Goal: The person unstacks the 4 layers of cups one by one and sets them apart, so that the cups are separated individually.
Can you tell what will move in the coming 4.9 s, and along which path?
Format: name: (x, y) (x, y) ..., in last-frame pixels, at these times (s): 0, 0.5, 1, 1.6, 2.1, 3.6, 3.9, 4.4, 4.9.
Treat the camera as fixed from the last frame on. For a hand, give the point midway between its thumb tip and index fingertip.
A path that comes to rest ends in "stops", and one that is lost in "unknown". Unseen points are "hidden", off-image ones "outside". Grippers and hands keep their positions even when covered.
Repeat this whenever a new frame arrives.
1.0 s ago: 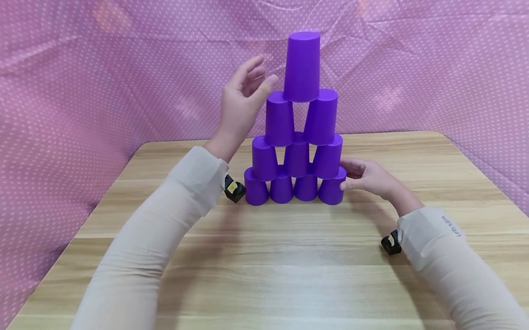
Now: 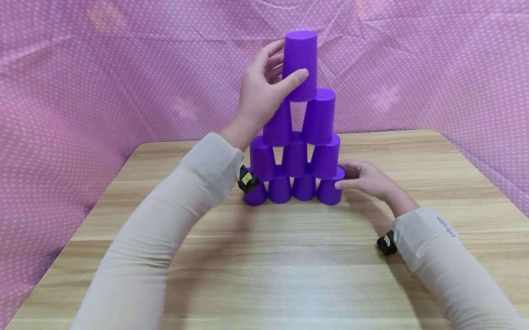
purple plastic cup: (300, 66) (299, 66) (300, 66) (290, 52) (256, 47) (194, 115) (194, 132) (197, 155) (200, 167)
left hand: (293, 58) (297, 58) (296, 60) (285, 47) (252, 43) (189, 112) (188, 129) (191, 153) (193, 165)

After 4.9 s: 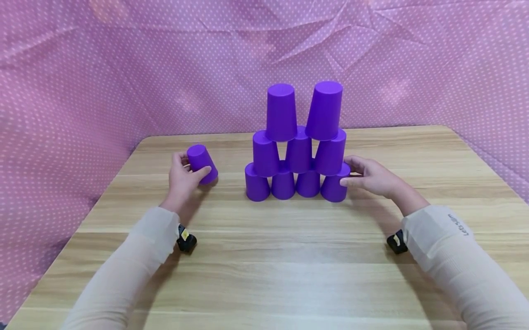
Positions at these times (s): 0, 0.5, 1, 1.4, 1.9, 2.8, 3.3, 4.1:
left hand: (196, 162) (197, 166) (197, 168) (196, 169) (196, 169) (196, 144) (208, 124) (264, 110)

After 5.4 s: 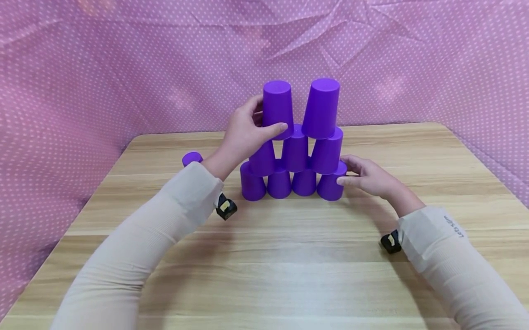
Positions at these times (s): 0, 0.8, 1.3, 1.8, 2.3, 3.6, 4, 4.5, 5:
purple plastic cup: (278, 110) (254, 97) (223, 101) (193, 113) (165, 130) (169, 173) (173, 176) stops
left hand: (276, 111) (252, 99) (221, 102) (192, 113) (164, 130) (166, 173) (169, 176) stops

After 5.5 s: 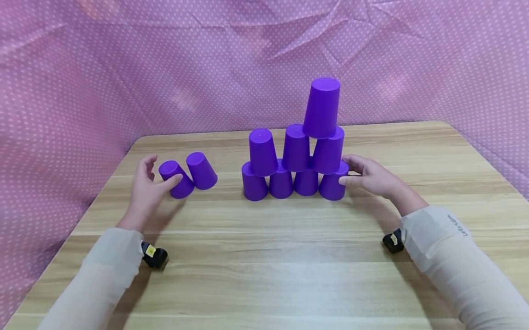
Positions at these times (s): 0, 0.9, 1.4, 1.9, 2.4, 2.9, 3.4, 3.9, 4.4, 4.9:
purple plastic cup: (322, 108) (322, 108) (322, 108) (322, 108) (322, 108) (322, 108) (322, 108) (322, 107) (308, 95) (280, 86)
left hand: (165, 164) (199, 125) (241, 107) (286, 102) (309, 101) (318, 102) (319, 102) (320, 102) (303, 89) (276, 82)

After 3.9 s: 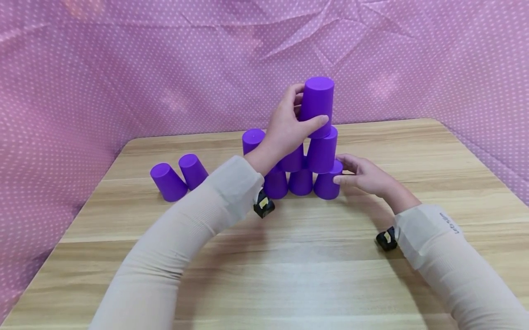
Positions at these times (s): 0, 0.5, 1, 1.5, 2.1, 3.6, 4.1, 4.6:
purple plastic cup: (316, 107) (301, 95) (274, 87) (239, 91) (203, 96) (133, 133) (124, 145) (126, 161)
left hand: (314, 102) (297, 89) (269, 82) (234, 86) (199, 93) (128, 128) (118, 140) (121, 157)

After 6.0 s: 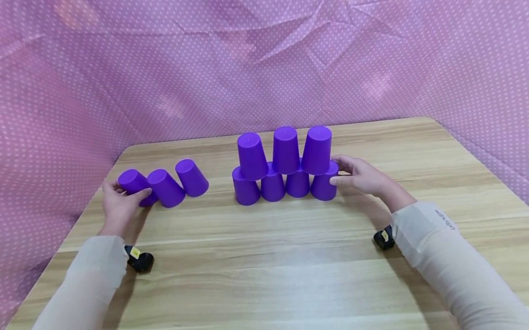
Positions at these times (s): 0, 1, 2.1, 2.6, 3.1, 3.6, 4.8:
left hand: (135, 184) (131, 185) (134, 144) (175, 137) (217, 142) (242, 147) (246, 156)

